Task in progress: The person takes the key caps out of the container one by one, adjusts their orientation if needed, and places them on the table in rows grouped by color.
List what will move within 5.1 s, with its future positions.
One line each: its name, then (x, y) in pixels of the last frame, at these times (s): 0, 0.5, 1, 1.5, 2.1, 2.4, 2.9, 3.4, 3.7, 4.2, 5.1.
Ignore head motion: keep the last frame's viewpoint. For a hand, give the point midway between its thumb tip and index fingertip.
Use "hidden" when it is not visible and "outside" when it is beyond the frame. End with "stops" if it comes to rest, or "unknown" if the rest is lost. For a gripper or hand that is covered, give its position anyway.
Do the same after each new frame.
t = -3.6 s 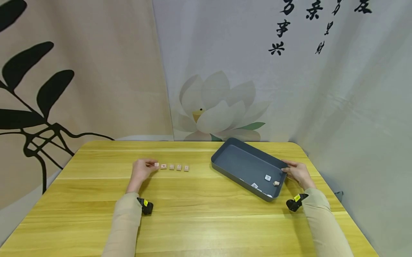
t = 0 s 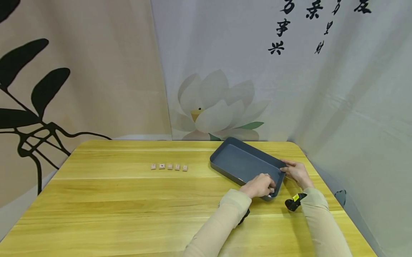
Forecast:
pink key cap: (273, 186) (272, 188) (272, 182) (270, 179) (250, 174) (235, 171) (210, 162) (176, 159) (157, 159) (147, 166) (146, 167)
left hand: (271, 190) (271, 187) (271, 182) (268, 180) (248, 175) (234, 170) (207, 163) (174, 158) (155, 159) (144, 165) (141, 161)

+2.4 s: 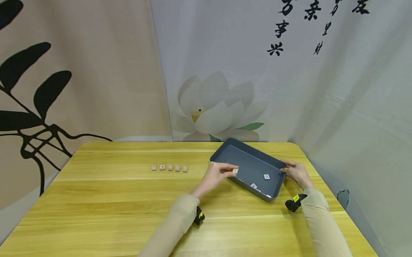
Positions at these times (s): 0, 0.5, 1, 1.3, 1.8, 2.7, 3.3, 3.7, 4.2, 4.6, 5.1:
pink key cap: (235, 171) (210, 163) (176, 160) (157, 160) (147, 167) stops
left hand: (234, 171) (208, 163) (175, 159) (156, 159) (145, 166) (142, 162) (213, 166) (247, 179) (253, 186) (253, 188) (252, 180)

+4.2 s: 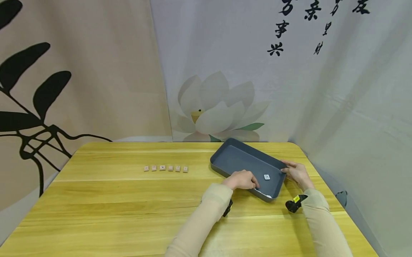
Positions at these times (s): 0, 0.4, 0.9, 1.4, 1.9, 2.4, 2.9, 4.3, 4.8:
white key cap: (254, 185) (253, 184) (253, 183) (250, 177) (251, 174) (250, 172) (241, 173) (185, 176) (185, 178)
left hand: (253, 187) (254, 188) (253, 181) (250, 179) (250, 176) (249, 174) (240, 173) (183, 177) (183, 178)

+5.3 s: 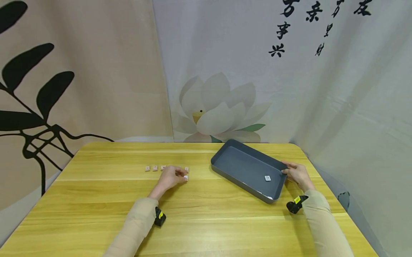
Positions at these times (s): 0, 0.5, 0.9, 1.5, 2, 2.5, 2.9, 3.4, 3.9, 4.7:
white key cap: hidden hidden hidden hidden hidden hidden hidden (243, 179) (242, 177) (231, 175)
left hand: (184, 175) (215, 165) (240, 176) (244, 184) (242, 187) (244, 189) (242, 188) (242, 181) (241, 178) (229, 176)

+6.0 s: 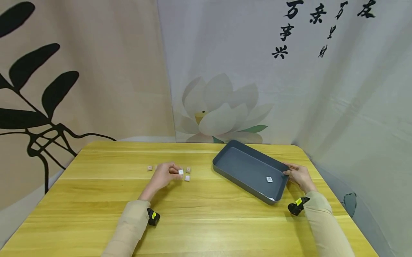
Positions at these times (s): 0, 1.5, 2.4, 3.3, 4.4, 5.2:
left hand: (179, 174) (178, 172) (253, 182) (273, 203) (267, 193) (263, 186)

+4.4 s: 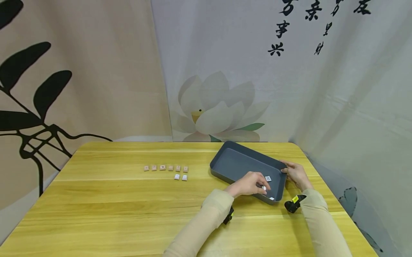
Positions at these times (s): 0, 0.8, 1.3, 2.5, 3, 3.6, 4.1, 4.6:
white key cap: (264, 188) (262, 183) (258, 180) (258, 178) (244, 177) (207, 175) (177, 169) (170, 174)
left hand: (264, 191) (260, 184) (259, 184) (257, 180) (243, 179) (206, 175) (175, 171) (167, 174)

